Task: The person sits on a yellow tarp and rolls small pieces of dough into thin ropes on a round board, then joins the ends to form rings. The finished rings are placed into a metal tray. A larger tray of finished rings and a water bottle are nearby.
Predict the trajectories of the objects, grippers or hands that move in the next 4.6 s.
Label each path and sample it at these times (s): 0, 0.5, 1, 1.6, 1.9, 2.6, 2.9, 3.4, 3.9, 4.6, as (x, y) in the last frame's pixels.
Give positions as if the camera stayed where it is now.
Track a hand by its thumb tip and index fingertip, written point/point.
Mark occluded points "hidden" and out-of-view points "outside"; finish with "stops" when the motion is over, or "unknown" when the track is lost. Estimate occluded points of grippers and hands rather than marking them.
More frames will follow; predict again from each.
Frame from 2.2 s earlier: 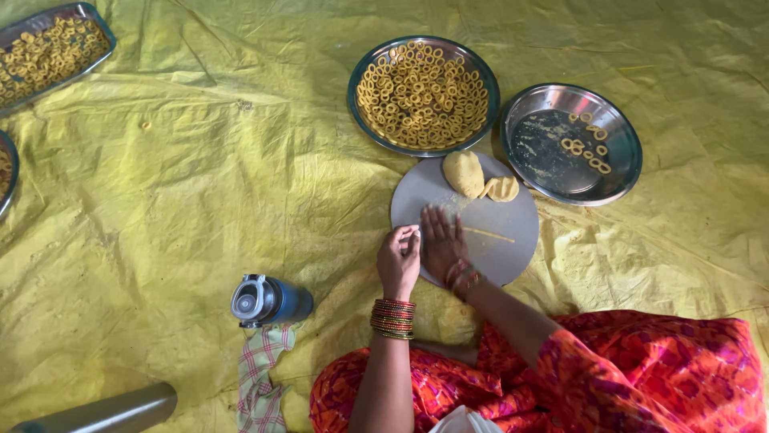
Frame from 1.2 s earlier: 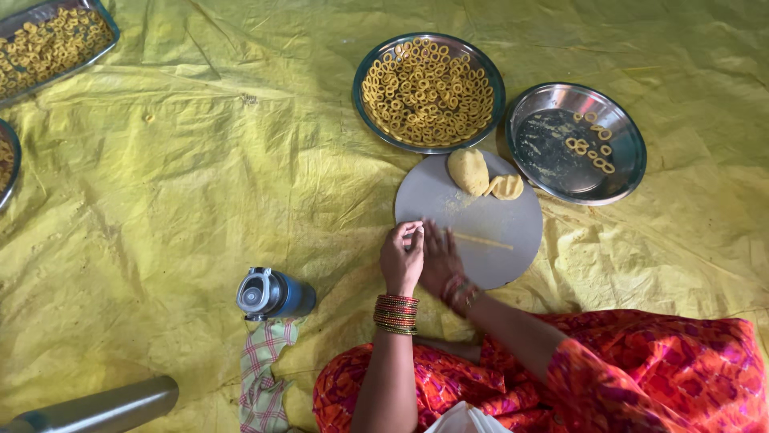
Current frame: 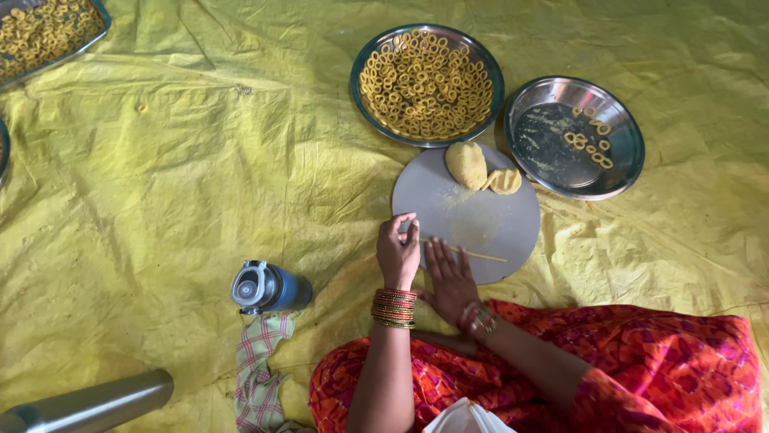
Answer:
long thin dough rope: (464, 251) (461, 237) (461, 229) (465, 224) (470, 223) (466, 228) (461, 220) (452, 220) stops
left hand: (416, 221)/(412, 215) (416, 222)/(413, 216) (416, 223)/(413, 218) (416, 230)/(413, 223) (438, 236)/(436, 228) (432, 227)/(429, 218) (417, 222)/(416, 210) (413, 224)/(415, 214) (415, 219)/(414, 215) (428, 203)/(430, 201)
right hand: (416, 290)/(432, 243) (429, 254)/(459, 217) (440, 244)/(470, 210) (462, 241)/(489, 208) (472, 252)/(494, 218) (449, 259)/(474, 222) (448, 249)/(473, 214) (470, 228)/(471, 210) (452, 227)/(453, 207) (449, 227)/(453, 220)

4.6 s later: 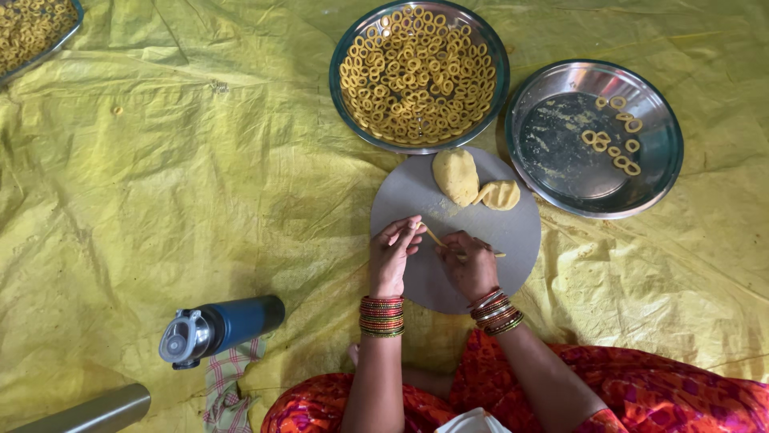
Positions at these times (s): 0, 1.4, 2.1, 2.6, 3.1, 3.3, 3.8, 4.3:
small dough ring: hidden (429, 242) (450, 248) (457, 241) (562, 137) stops
left hand: (412, 224)/(418, 219) (431, 241)/(427, 226) (438, 243)/(441, 225) (439, 243)/(440, 228) (425, 234)/(426, 224) (424, 236)/(425, 226) (425, 250)/(429, 242) (424, 236)/(421, 227)
right hand: (440, 249)/(446, 241) (452, 244)/(445, 225) (462, 240)/(451, 239) (476, 233)/(468, 231) (447, 246)/(462, 232) (449, 247)/(450, 237) (448, 251)/(446, 239) (448, 254)/(444, 239)

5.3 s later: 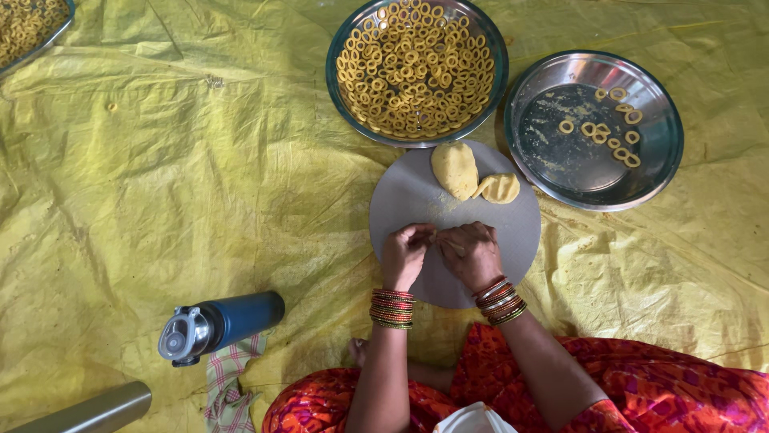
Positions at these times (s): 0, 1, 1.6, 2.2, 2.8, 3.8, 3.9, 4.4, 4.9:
small dough ring: hidden hidden (437, 236) (444, 244) (505, 227) (598, 161) stops
left hand: (430, 239)/(434, 228) (428, 249)/(435, 233) (436, 235)/(433, 226) (439, 230)/(442, 221) (426, 227)/(427, 221) (420, 221)/(421, 218) (420, 221)/(420, 218) (432, 232)/(433, 226) (431, 231)/(433, 230)
right hand: (442, 244)/(440, 236) (452, 236)/(445, 227) (461, 236)/(449, 215) (456, 240)/(447, 235) (489, 220)/(488, 209) (447, 243)/(461, 220) (445, 245)/(453, 228) (459, 238)/(454, 229) (457, 234)/(455, 222)

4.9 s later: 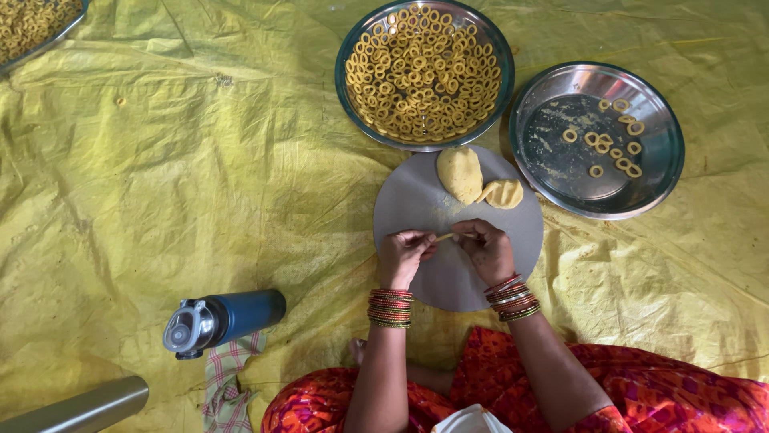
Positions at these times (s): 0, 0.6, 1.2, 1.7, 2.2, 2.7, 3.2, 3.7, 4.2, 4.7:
left hand: (431, 236)/(432, 235) (432, 230)/(436, 228) (433, 227)/(435, 215) (440, 237)/(440, 222) (443, 242)/(446, 226) (444, 242)/(443, 226) (446, 242)/(440, 217) (445, 242)/(437, 216) (439, 229)/(440, 214) (434, 227)/(430, 214)

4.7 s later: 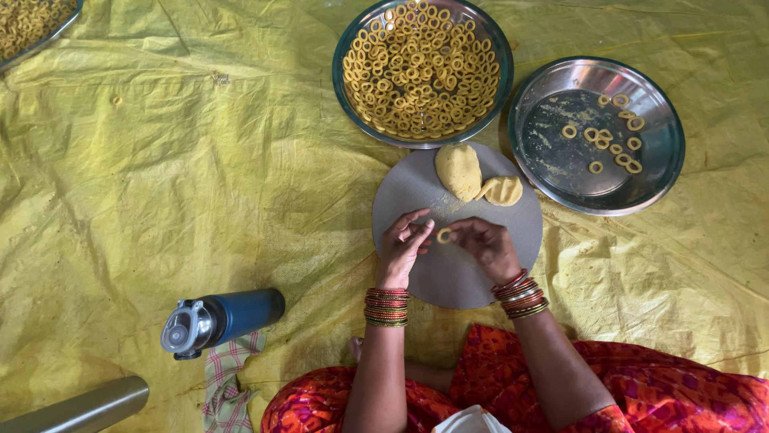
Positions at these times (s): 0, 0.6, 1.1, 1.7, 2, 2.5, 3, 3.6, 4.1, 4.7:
small dough ring: (445, 236) (620, 169) stops
short dough piece: hidden hidden (478, 206) (467, 249) (474, 249) (469, 252) hidden hidden (465, 269) hidden
left hand: (432, 224)/(428, 212) (431, 233)/(427, 226) (421, 246)/(403, 217) (412, 243)/(407, 223) (436, 273)/(423, 249) (407, 281)/(401, 269) (405, 267)/(398, 255) (412, 269)/(406, 256) stops
right hand: (464, 232)/(452, 230) (505, 205)/(525, 169) (479, 213)/(487, 206) (478, 257)/(480, 246) (475, 266)/(485, 243) (468, 256)/(468, 247) (428, 297)/(466, 260) (432, 291)/(467, 250) (425, 307)/(458, 264) (417, 283)/(447, 241)

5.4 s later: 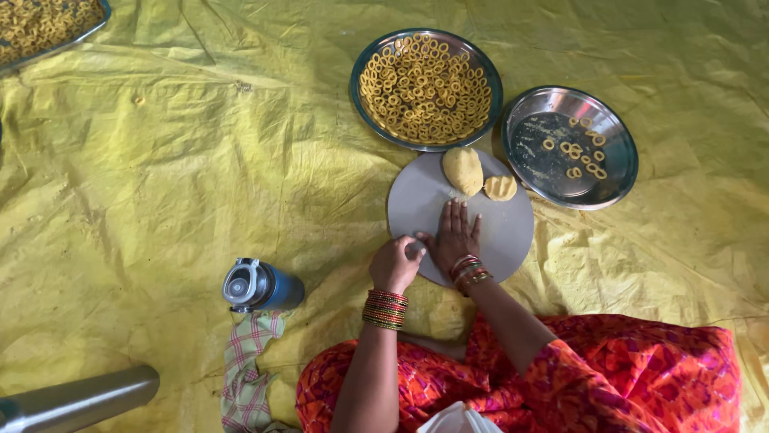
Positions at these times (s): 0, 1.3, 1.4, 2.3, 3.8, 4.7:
short dough piece: hidden (458, 244) (459, 254) (469, 228) (456, 251) (467, 246)
right hand: (422, 235)/(451, 202) (427, 275)/(458, 236) (427, 288)/(455, 249) (449, 236)/(485, 211) (420, 286)/(446, 244) (413, 263)/(439, 224)

